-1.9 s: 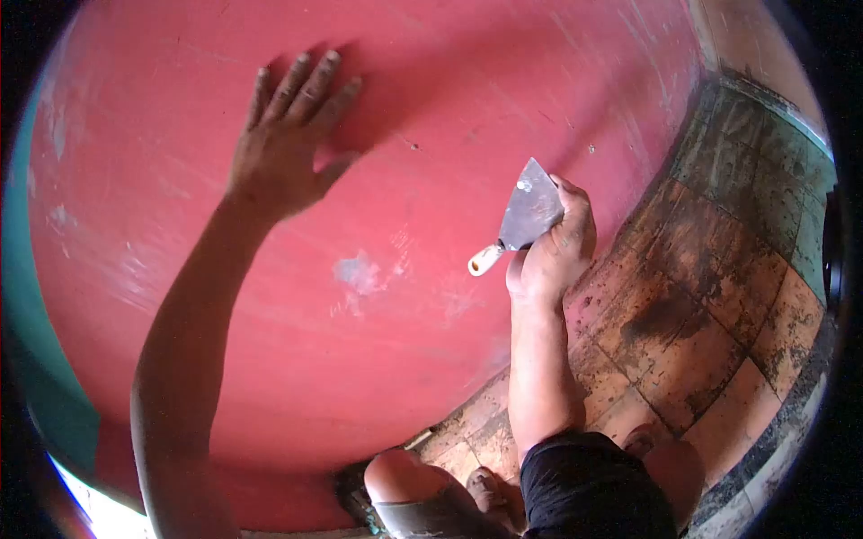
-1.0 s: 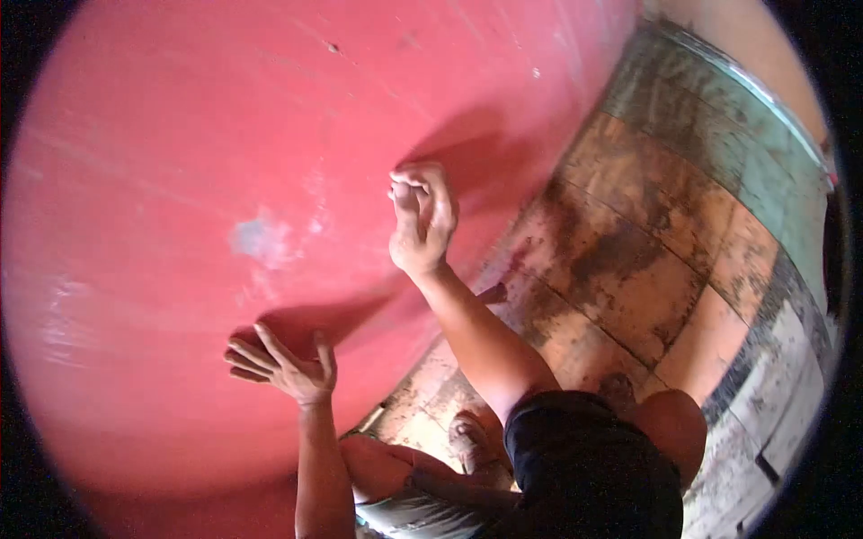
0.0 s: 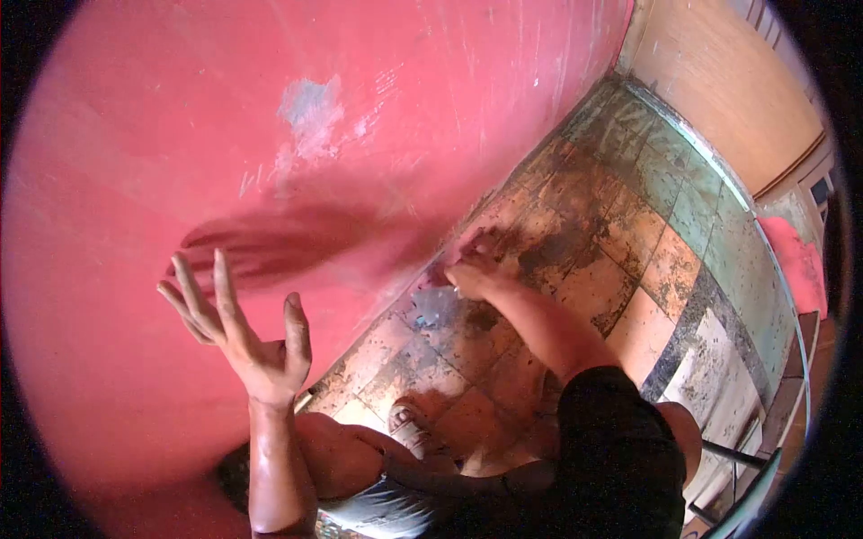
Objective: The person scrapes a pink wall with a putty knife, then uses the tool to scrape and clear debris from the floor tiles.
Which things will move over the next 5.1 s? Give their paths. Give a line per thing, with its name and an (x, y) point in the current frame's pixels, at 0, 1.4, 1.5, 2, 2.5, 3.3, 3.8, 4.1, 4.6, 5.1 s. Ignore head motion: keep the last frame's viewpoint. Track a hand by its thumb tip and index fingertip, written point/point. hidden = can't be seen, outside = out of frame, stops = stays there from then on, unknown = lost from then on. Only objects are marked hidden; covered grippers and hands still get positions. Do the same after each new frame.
metal putty knife: (440, 303) (524, 176) (527, 169) (491, 176) (494, 214) (451, 259) (461, 228) (502, 184) (531, 174) (597, 225)
left hand: (290, 295)/(217, 249) (251, 259)/(179, 253) (253, 259)/(181, 252) (255, 260)/(184, 252) (270, 249)/(193, 235) (252, 298)/(173, 280) (259, 256)/(165, 261) (266, 267)/(175, 262) (270, 251)/(168, 252) (274, 254)/(175, 251)
right hand: (458, 285)/(458, 281) (512, 192)/(513, 196) (517, 169)/(516, 175) (505, 171)/(501, 175) (502, 228)/(503, 230) (422, 279)/(427, 272) (404, 290)/(412, 275) (440, 222)/(446, 210) (531, 196)/(535, 198) (604, 226)/(614, 224)

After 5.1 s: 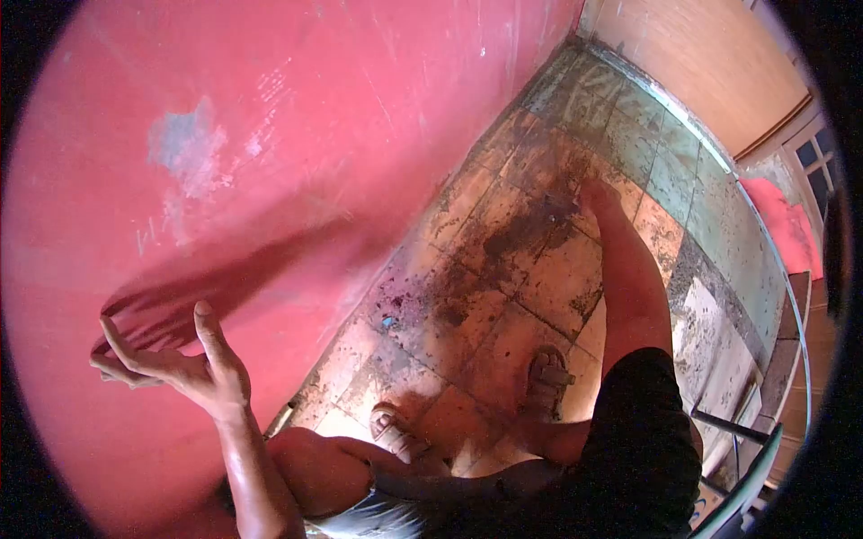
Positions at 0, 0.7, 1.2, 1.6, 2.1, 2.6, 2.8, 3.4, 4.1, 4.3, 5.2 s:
metal putty knife: (566, 205) (438, 294) (404, 286) (415, 289) (430, 229) (448, 235) (406, 272) (370, 353) (405, 322) (375, 355) (462, 260)
left hand: (195, 301)/(102, 320) (204, 277)/(101, 314) (222, 282)/(109, 307) (227, 282)/(115, 300) (229, 279)/(116, 298) (229, 276)/(117, 295) (225, 274)/(116, 296) (234, 300)/(117, 297) (151, 334)/(74, 348) (153, 345)/(76, 357) (154, 370)/(81, 369)
right hand: (575, 202)/(587, 198) (452, 276)/(453, 275) (417, 275)/(417, 266) (443, 295)/(433, 282) (445, 240)/(446, 228) (450, 225)/(459, 228) (410, 271)/(422, 268) (374, 327)/(374, 314) (412, 312)/(419, 303) (381, 343)/(388, 335) (460, 250)/(462, 243)

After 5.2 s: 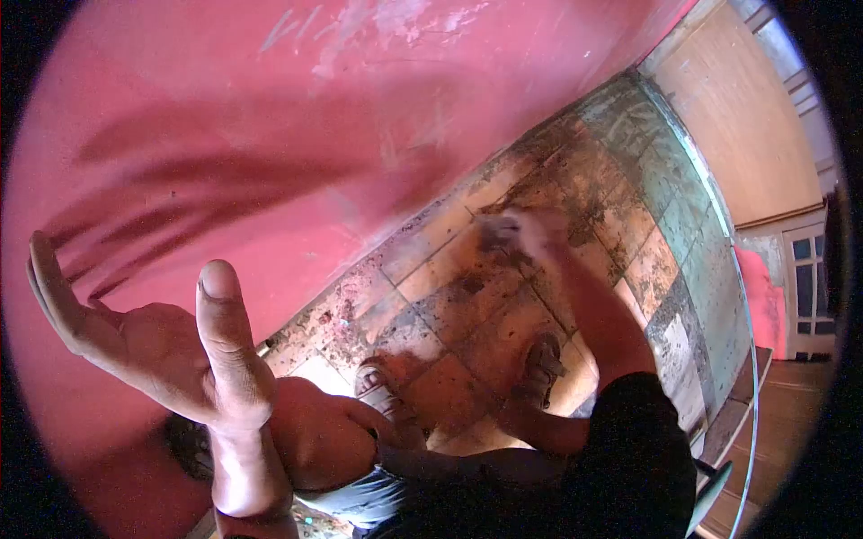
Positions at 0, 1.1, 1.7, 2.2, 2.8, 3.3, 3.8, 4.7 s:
metal putty knife: (499, 230) (418, 304) (419, 309) (494, 241) (664, 231) (584, 232) (596, 214) (585, 183)
left hand: (200, 250)/(42, 226) (156, 266)/(23, 269) (98, 286)/(19, 266) outside/(24, 253) (677, 238)/(468, 11) (600, 127)/(509, 15) (713, 161)/(682, 34) (599, 200)/(597, 199)
right hand: (503, 220)/(502, 215) (438, 298)/(437, 290) (430, 309)/(427, 293) (506, 257)/(503, 232) (673, 261)/(677, 246) (585, 264)/(588, 248) (612, 232)/(607, 221) (618, 228)/(605, 207)

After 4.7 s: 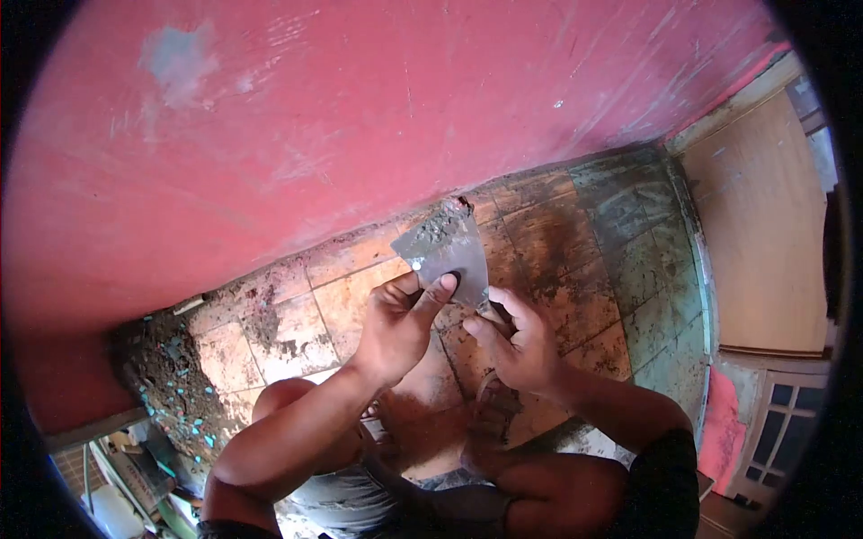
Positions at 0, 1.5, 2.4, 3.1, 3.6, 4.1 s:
metal putty knife: (452, 259) (491, 293) (437, 309) (414, 265) (483, 210) (443, 220)
left hand: (454, 284)/(463, 281) (434, 430)/(459, 394) (442, 440)/(464, 392) (436, 409)/(453, 365) (443, 408)/(460, 366) (451, 408)/(468, 363)
right hand: (473, 322)/(475, 293) (503, 294)/(492, 274) (449, 323)/(443, 297) (422, 270)/(428, 254) (486, 221)/(486, 196) (452, 234)/(449, 209)

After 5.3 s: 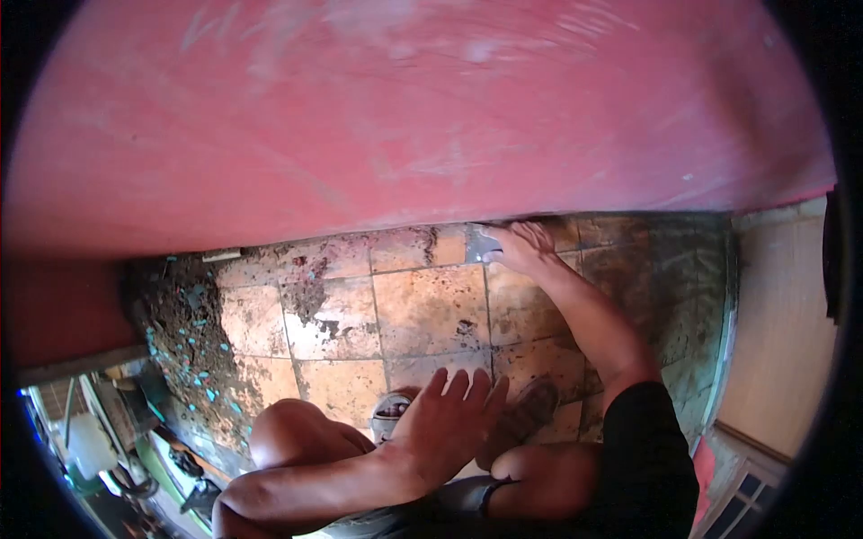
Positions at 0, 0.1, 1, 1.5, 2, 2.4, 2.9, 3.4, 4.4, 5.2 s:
metal putty knife: (484, 244) (468, 245) (395, 257) (296, 267) (519, 325) (414, 310) (357, 293) (562, 348) (497, 358) (349, 340)
left hand: (479, 418)/(501, 376) (472, 413)/(493, 368) (382, 492)/(394, 429) (336, 441)/(338, 435) (439, 486)/(410, 419) (433, 522)/(435, 509) outside/(423, 515) outside/(479, 500) outside/(491, 495) (297, 495)/(385, 453)
right hand: (490, 260)/(485, 230) (477, 260)/(471, 234) (401, 273)/(399, 242) (299, 282)/(296, 253) (520, 343)/(528, 314) (422, 332)/(421, 303) (358, 306)/(359, 284) (561, 365)/(563, 338) (501, 374)/(503, 347) (357, 360)/(349, 326)

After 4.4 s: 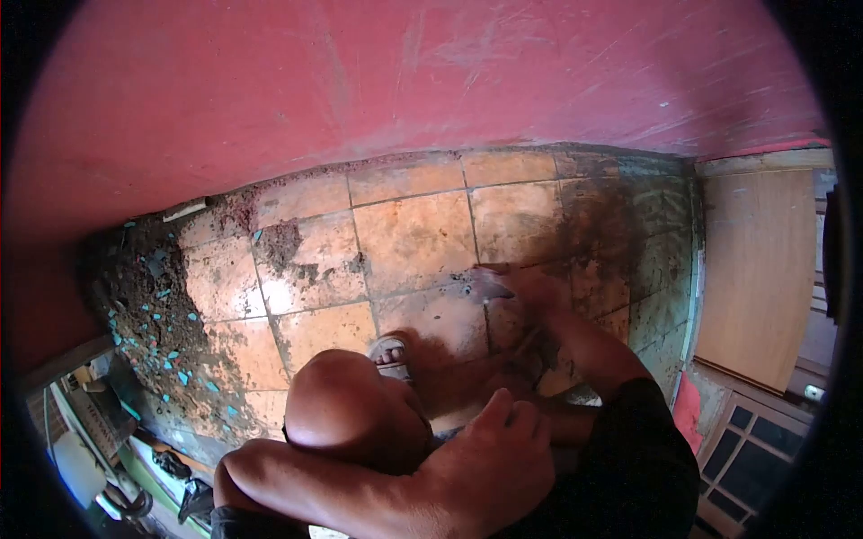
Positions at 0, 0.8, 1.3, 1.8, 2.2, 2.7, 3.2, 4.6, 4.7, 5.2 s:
metal putty knife: (491, 286) (333, 282) (329, 253) (357, 272) (401, 262) (367, 228) (229, 255) (612, 189) (607, 171) (645, 206)
left hand: (511, 496)/(547, 406) (327, 459)/(435, 369) (273, 484)/(386, 393) (239, 470)/(380, 374) (228, 488)/(337, 419) (450, 462)/(456, 386) (410, 439)/(424, 388) (568, 356)/(581, 342) (578, 337)/(588, 324) (628, 311)/(626, 284)
right hand: (497, 302)/(495, 274) (343, 302)/(332, 266) (345, 271)/(350, 258) (377, 293)/(360, 249) (413, 271)/(408, 242) (382, 238)/(381, 219) (239, 261)/(236, 247) (613, 203)/(617, 194) (615, 180)/(619, 168) (650, 214)/(650, 192)

